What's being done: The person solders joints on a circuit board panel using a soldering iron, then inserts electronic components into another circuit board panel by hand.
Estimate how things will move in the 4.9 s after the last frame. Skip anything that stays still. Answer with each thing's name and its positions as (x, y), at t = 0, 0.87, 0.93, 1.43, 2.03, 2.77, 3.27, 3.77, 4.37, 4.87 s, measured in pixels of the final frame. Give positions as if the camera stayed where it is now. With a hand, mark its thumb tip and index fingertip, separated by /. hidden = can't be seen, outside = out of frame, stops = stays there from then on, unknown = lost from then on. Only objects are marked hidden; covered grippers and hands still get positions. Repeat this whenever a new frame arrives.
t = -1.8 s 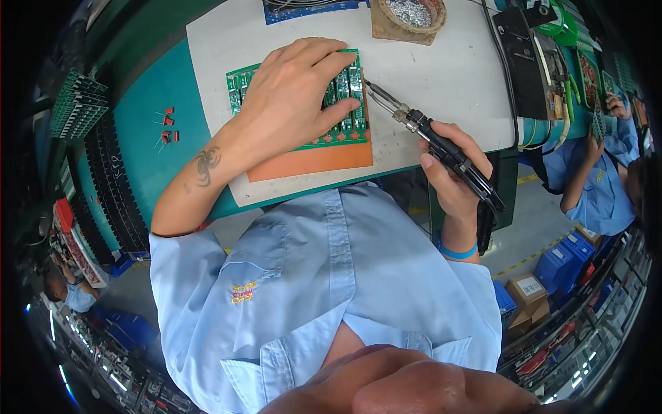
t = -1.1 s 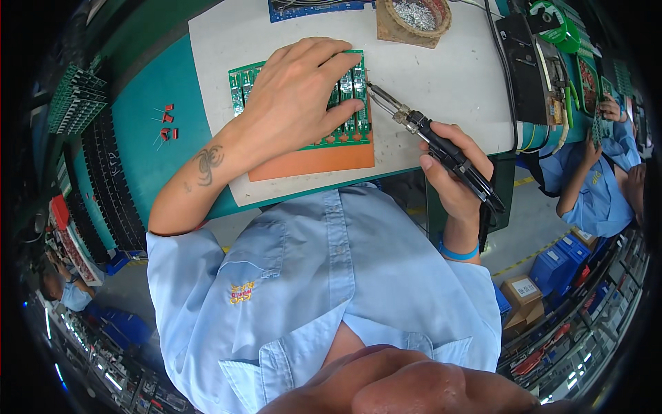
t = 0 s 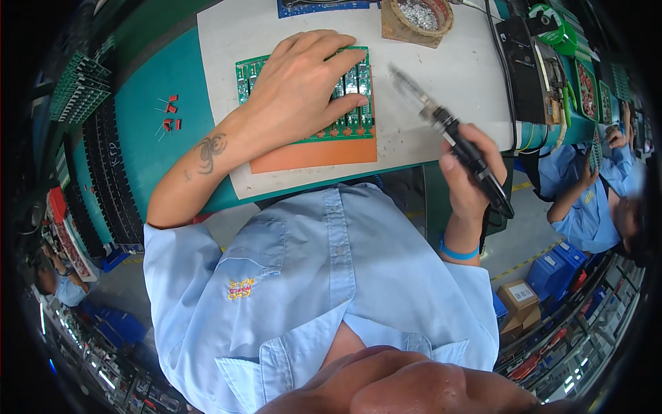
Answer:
black soldering iron: (453, 138) (428, 137) (428, 138) (437, 145) (418, 137) (419, 138) (413, 137) stops
left hand: (350, 90)/(359, 53) (341, 90)/(348, 55) (342, 89)/(349, 53) (341, 89)/(348, 52) (329, 89)/(339, 48) (331, 88)/(341, 51) (323, 94)/(328, 56) stops
right hand: (437, 156)/(457, 121) (413, 156)/(419, 121) (413, 156)/(418, 121) (418, 163)/(428, 126) (404, 155)/(410, 118) (405, 157)/(411, 119) (396, 156)/(402, 118) (395, 155)/(398, 115) (391, 152)/(397, 112) (391, 151)/(396, 111)

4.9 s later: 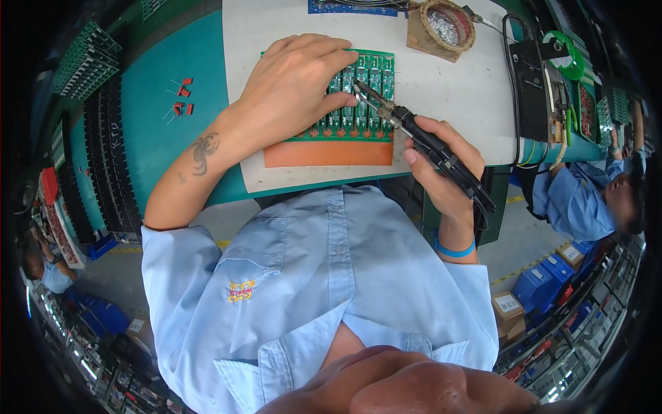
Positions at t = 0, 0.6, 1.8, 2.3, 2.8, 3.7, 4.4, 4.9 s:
black soldering iron: (424, 142) (441, 138) (419, 136) (417, 137) (418, 137) (469, 109) (449, 102) (456, 108)
green circuit board panel: (153, 6) (153, 6) (153, 6) (153, 6) (153, 6) (153, 6) (153, 6) outside
right hand: (404, 156)/(414, 119) (420, 157)/(436, 118) (401, 152)/(408, 118) (399, 155)/(406, 119) (400, 153)/(406, 117) (438, 115)/(470, 85) (423, 98)/(453, 72) (430, 117)/(461, 89)

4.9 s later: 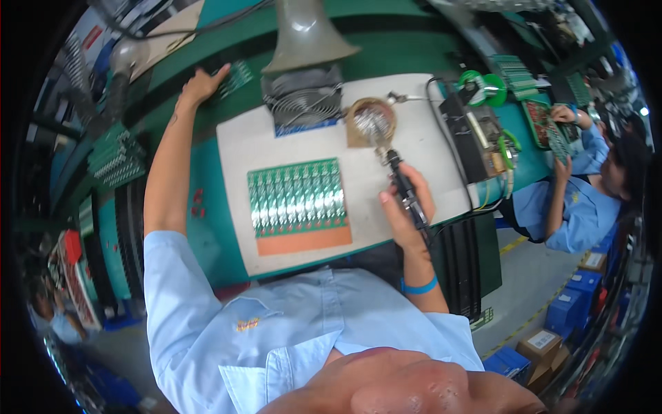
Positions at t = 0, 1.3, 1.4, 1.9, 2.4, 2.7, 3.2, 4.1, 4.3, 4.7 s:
black soldering iron: (401, 184) (412, 172) (411, 171) (411, 173) (398, 224) (365, 227) (364, 219) (363, 219) stops
green circuit board panel: (232, 79) (119, 168) (120, 166) (127, 163) hidden hidden hidden hidden hidden hidden
left hand: (230, 72)/(202, 74) (105, 175)/(106, 169) (107, 175)/(108, 167) (121, 161)/(112, 140) (301, 189)/(303, 158) (289, 190)/(293, 163) (297, 199)/(295, 170) (297, 198)/(295, 170) (297, 199)/(296, 169) (290, 199)/(291, 167)
right hand: (383, 198)/(402, 168) (399, 187)/(415, 160) (399, 187)/(415, 160) (396, 187)/(414, 160) (398, 243)/(401, 215) (358, 247)/(357, 222) (356, 240)/(355, 215) unknown

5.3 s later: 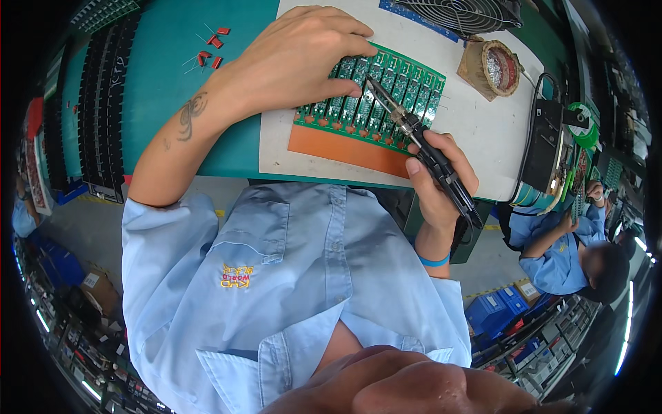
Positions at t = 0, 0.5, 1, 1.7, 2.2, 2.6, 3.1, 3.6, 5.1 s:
black soldering iron: (430, 152) (430, 151) (422, 145) (418, 143) (501, 132) (417, 151) (412, 139) (413, 138) hidden

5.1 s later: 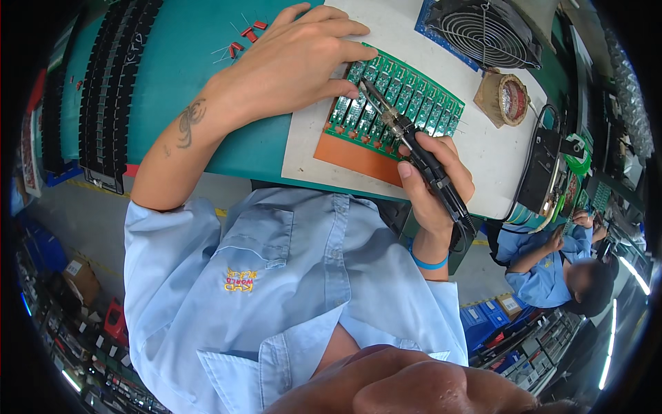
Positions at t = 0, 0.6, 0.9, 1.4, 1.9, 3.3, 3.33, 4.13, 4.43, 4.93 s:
black soldering iron: hidden (442, 167) (506, 167) (415, 153) (416, 151) (415, 155) (413, 153) (488, 181) (501, 161) (490, 157)
green circuit board panel: (395, 107) (395, 107) (395, 107) (395, 107) (395, 107) (395, 107) (395, 107) (395, 107) (395, 107) (388, 94)
orange backing board: (387, 129) (387, 129) (387, 129) (387, 129) (387, 129) (387, 129) (387, 129) (387, 129) (387, 129) (376, 113)
left hand: (349, 86)/(364, 55) (345, 81)/(370, 48) (330, 70)/(355, 41) (350, 84)/(366, 46) (356, 86)/(371, 47) (346, 71)/(363, 34) (347, 72)/(364, 35) (334, 71)/(360, 37) (345, 59)/(369, 17) (385, 203)/(415, 181)

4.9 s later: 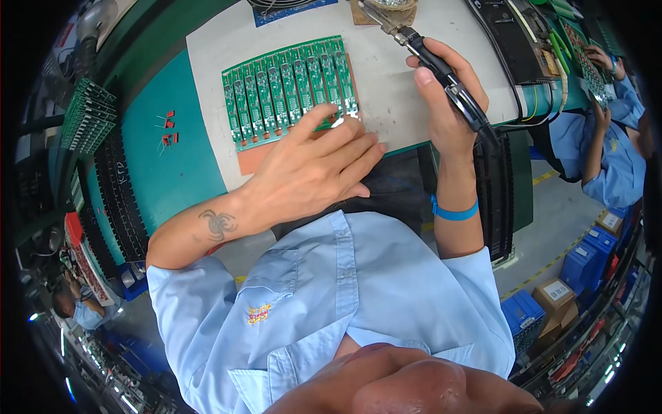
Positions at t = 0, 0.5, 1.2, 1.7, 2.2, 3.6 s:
black soldering iron: (432, 64) (446, 60) (447, 62) (425, 140) (425, 140) (383, 134)
green circuit board panel: (291, 91) (273, 93) (276, 97) (276, 100) (277, 100) (251, 90)
orange backing board: (295, 114) (266, 111) (267, 116) (267, 121) (268, 122) (240, 107)
left hand: (364, 186)/(375, 147) (313, 188)/(311, 160) (305, 91)/(308, 66) (317, 113)/(328, 76) (317, 115)/(328, 81) (232, 75)/(228, 49)
right hand: (417, 75)/(427, 43) (465, 71)/(446, 44) (455, 88)/(453, 56) (417, 168)/(422, 127) (414, 167)/(420, 126) (381, 166)/(380, 119)

